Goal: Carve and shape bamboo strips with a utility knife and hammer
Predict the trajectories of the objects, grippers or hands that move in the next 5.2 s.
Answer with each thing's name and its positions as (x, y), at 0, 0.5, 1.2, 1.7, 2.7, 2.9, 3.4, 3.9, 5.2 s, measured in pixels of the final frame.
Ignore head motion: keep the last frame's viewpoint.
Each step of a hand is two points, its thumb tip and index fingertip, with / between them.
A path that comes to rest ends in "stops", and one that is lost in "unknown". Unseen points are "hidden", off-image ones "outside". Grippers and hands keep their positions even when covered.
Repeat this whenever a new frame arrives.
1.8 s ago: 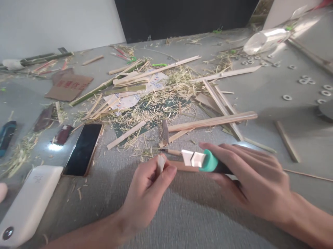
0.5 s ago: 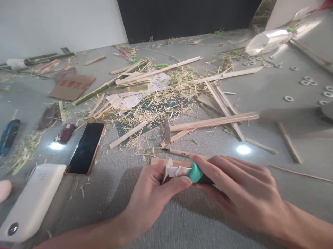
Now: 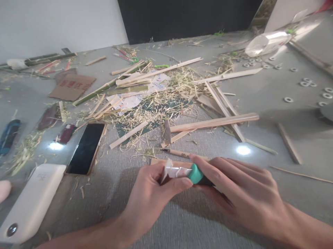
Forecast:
green and black utility knife: (198, 175) (206, 167) (218, 154) (215, 157) (215, 149) (214, 148) stops
short flat bamboo strip: (166, 171) (161, 166) (165, 168) (184, 177) (185, 171) (184, 170) stops
left hand: (195, 181)/(185, 189) (187, 177)/(165, 183) (187, 174)/(166, 186) (188, 198)/(177, 158) (96, 154)/(83, 138) (93, 153)/(83, 139) (81, 168)/(81, 140) (85, 168)/(86, 137) (85, 168)/(85, 132)
right hand: (203, 180)/(194, 161) (208, 173)/(199, 152) (213, 164)/(207, 149) (201, 169)/(201, 173) (201, 161)/(204, 165) (200, 161)/(203, 164) stops

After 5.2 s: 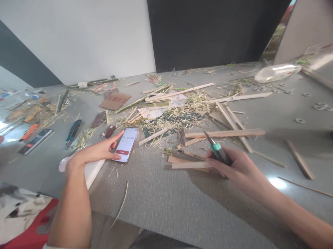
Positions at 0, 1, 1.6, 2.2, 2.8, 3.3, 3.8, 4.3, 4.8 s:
left hand: (123, 155)/(124, 131) (123, 143)/(122, 131) (117, 136)/(120, 130) (116, 136)/(125, 136) (117, 138)/(127, 136) (118, 140)/(130, 140) (119, 140)/(130, 139) (120, 137)/(124, 128) (119, 137)/(124, 128)

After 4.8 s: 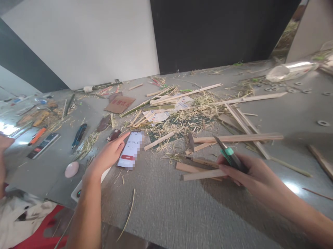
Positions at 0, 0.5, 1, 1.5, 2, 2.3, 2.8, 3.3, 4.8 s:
green and black utility knife: (230, 154) (230, 154) (229, 154) (230, 154) (229, 155) (230, 155) (229, 154) (229, 155) (216, 170)
short flat bamboo strip: (207, 174) (206, 175) (206, 175) (207, 175) (206, 175) (207, 175) (206, 176) (207, 175) (192, 165)
left hand: (125, 142)/(129, 133) (129, 146)/(130, 132) (124, 143)/(129, 132) (131, 164)/(126, 132) (129, 148)/(127, 131) (131, 148)/(128, 132) (133, 147)/(130, 131) (134, 148)/(129, 131) (208, 173)/(196, 182)
right hand: (219, 164)/(217, 167) (219, 164)/(218, 167) (220, 165)/(218, 168) (220, 165)/(218, 168) (219, 165)/(217, 167) (219, 165)/(217, 168) (218, 165)/(217, 168) (219, 165)/(217, 167) (211, 181)/(216, 169)

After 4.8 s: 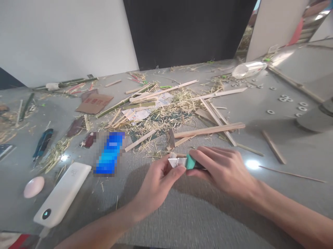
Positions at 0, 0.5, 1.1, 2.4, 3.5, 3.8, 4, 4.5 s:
green and black utility knife: (193, 163) (198, 155) (193, 169) (199, 165) (207, 155) (208, 154) (208, 154) (204, 152)
short flat bamboo strip: (171, 162) (168, 166) (171, 171) (187, 168) (179, 170) stops
left hand: (185, 167)/(176, 178) (186, 167)/(166, 181) (194, 176)/(174, 186) (202, 196)/(192, 170) (127, 150)/(122, 135) (117, 146)/(112, 131) (107, 147)/(105, 134) (109, 152)/(107, 137)
right hand: (188, 174)/(193, 162) (191, 165)/(198, 157) (190, 183)/(190, 165) (185, 173)/(194, 181) (192, 159)/(205, 169) (192, 157)/(203, 169) (192, 156)/(202, 168) (189, 157)/(200, 166)

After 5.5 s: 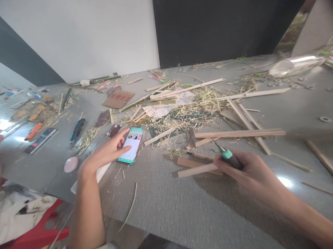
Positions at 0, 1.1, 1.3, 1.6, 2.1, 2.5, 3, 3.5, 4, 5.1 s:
left hand: (131, 145)/(130, 130) (130, 140)/(129, 128) (134, 135)/(132, 125) (132, 134)/(133, 131) (130, 133)/(129, 125) (133, 135)/(129, 124) (133, 136)/(128, 123) (124, 135)/(126, 124) stops
right hand: (213, 158)/(231, 171) (212, 159)/(230, 172) (212, 160)/(227, 172) (213, 161)/(227, 172) (213, 161)/(223, 171) (212, 162)/(227, 172) (213, 162)/(229, 173) (213, 162)/(228, 173) stops

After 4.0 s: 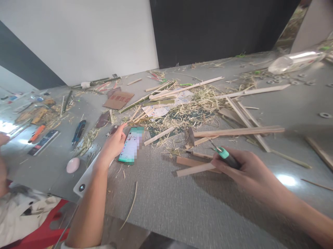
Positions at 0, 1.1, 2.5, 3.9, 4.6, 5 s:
left hand: (124, 136)/(126, 125) (125, 136)/(127, 125) (127, 136)/(129, 126) (141, 136)/(131, 119) (135, 133)/(131, 121) (133, 156)/(131, 127)

